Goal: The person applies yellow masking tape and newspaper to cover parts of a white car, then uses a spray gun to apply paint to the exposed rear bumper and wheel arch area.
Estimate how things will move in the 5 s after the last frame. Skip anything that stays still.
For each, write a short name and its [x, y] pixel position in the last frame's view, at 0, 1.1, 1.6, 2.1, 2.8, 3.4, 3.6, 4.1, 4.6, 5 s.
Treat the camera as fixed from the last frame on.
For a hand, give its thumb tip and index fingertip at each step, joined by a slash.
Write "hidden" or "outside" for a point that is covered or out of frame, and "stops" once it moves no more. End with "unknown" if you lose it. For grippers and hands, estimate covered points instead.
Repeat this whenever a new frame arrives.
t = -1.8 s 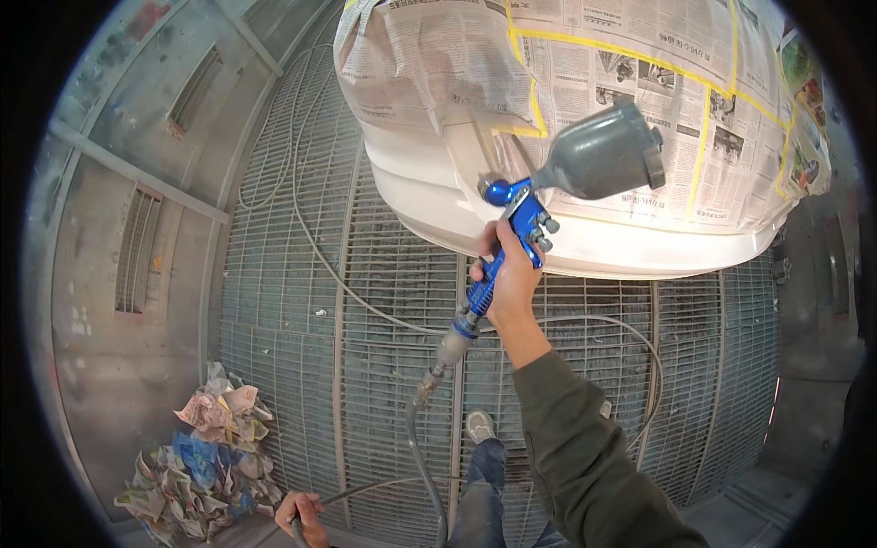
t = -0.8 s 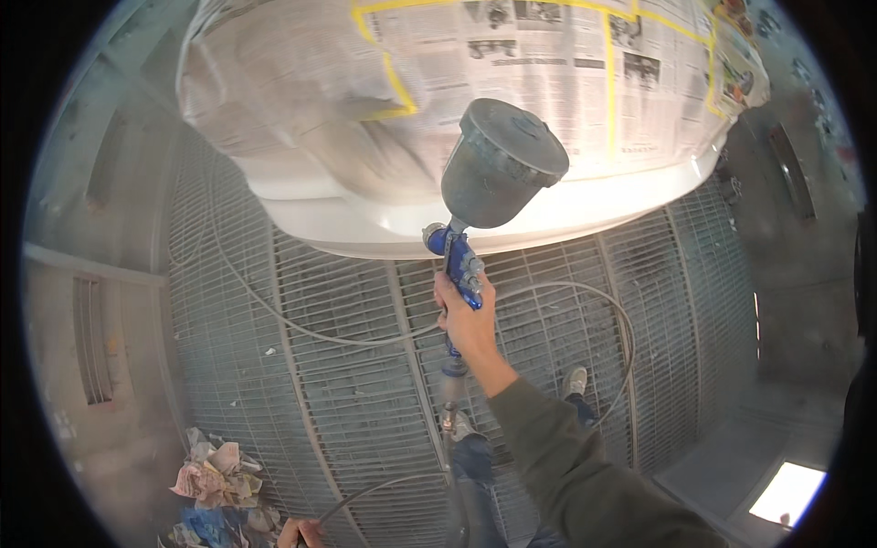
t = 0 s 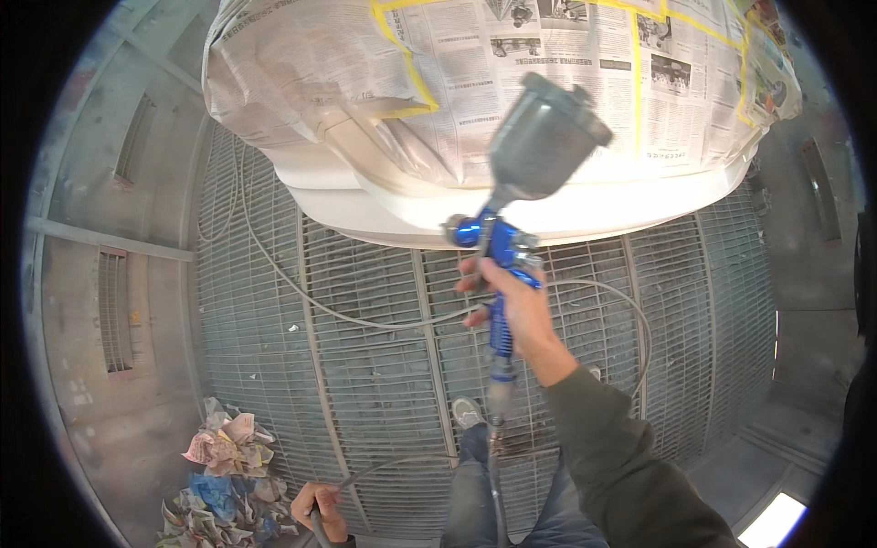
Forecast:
blue spray gun with gray cup: [493, 227] [699, 208] [757, 192] [692, 220] [723, 238] [758, 230] [771, 214] [749, 213] [761, 182] [773, 163]
gray air hose: [499, 507] [699, 464] [752, 420] [723, 463] [740, 442] [707, 421] [693, 407] [769, 400] [786, 375] [803, 376]
left hand: [316, 485]/[333, 493] [547, 454]/[539, 456] [642, 426]/[642, 424] [584, 441]/[574, 441] [686, 427]/[689, 424] [669, 423]/[664, 425] [684, 413]/[677, 418] [752, 409]/[752, 402] [761, 384]/[763, 376] [772, 362]/[768, 363]
right hand: [484, 260]/[471, 255] [695, 230]/[696, 241] [753, 208]/[751, 211] [695, 248]/[690, 227] [725, 272]/[730, 232] [760, 241]/[753, 232] [769, 221]/[764, 216] [756, 237]/[752, 207] [766, 210]/[766, 177] [779, 192]/[778, 161]

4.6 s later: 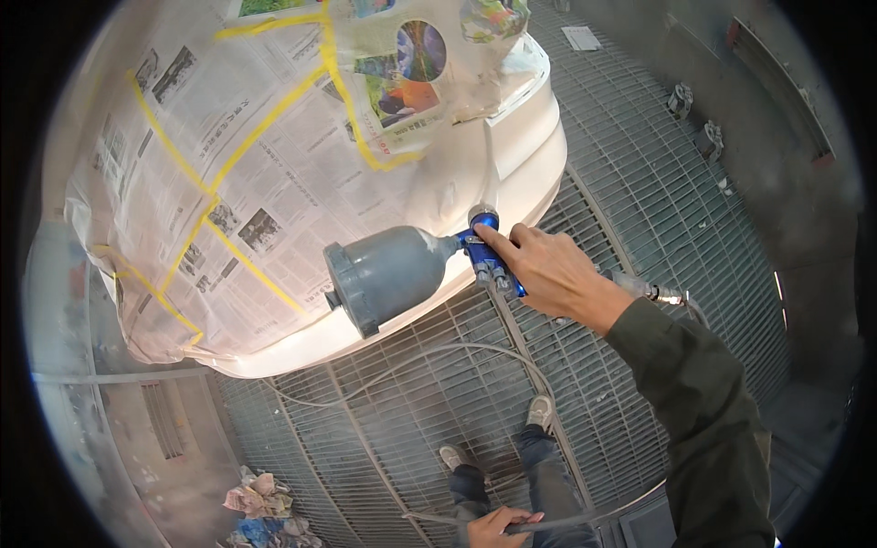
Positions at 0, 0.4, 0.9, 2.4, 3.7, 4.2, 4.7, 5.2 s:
blue spray gun with gray cup: [471, 241] [462, 203] [442, 295] [385, 408] [417, 366] [582, 267] [472, 344] [324, 405]
gray air hose: [617, 508] [609, 538] outside outside [492, 530] [516, 471] [515, 459] [423, 474]
left hand: [526, 520]/[525, 513] [504, 513]/[491, 513] [455, 516]/[445, 515] [332, 515]/[328, 525] [369, 495]/[366, 498] [404, 468]/[398, 472] [389, 466]/[385, 470] [336, 480]/[335, 486]
right hand: [515, 273]/[485, 222] [506, 243]/[484, 184] [468, 331]/[463, 301] [387, 429]/[388, 416] [422, 390]/[427, 382] [574, 283]/[573, 287] [470, 361]/[474, 359] [338, 418]/[328, 400]

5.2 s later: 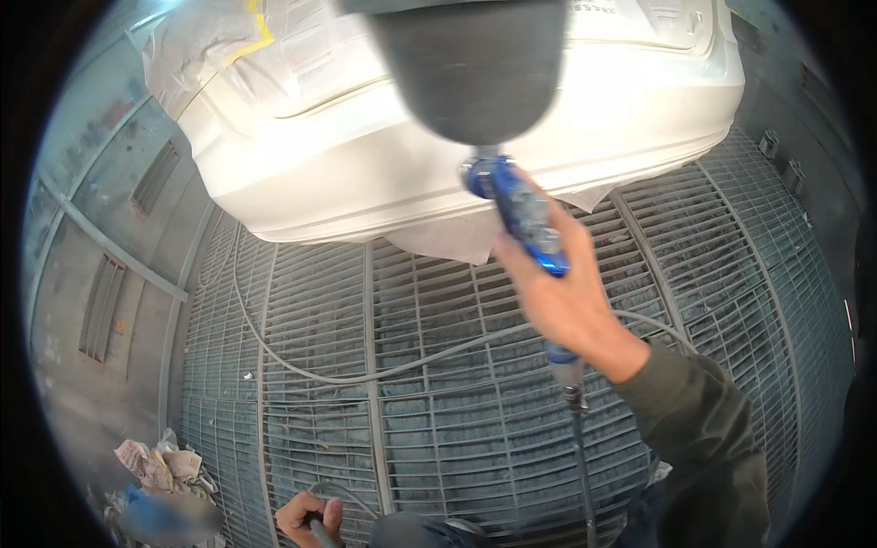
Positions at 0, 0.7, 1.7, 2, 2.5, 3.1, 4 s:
blue spray gun with gray cup: [493, 173] [400, 243] [758, 164] [771, 171] [720, 203] [553, 246] [471, 289]
gray air hose: [588, 507] [550, 533] [724, 422] [727, 407] [723, 434] [578, 499] [515, 507]
left hand: [329, 504]/[322, 519] [306, 498]/[302, 511] [559, 413]/[541, 426] [589, 402]/[576, 409] [542, 439]/[528, 449] [384, 499]/[351, 508] [339, 511]/[311, 522]
right hand: [505, 237]/[509, 164] [413, 295]/[414, 236] [747, 186]/[747, 191] [761, 183]/[761, 188] [710, 230]/[709, 237] [537, 284]/[546, 248] [460, 312]/[461, 295]

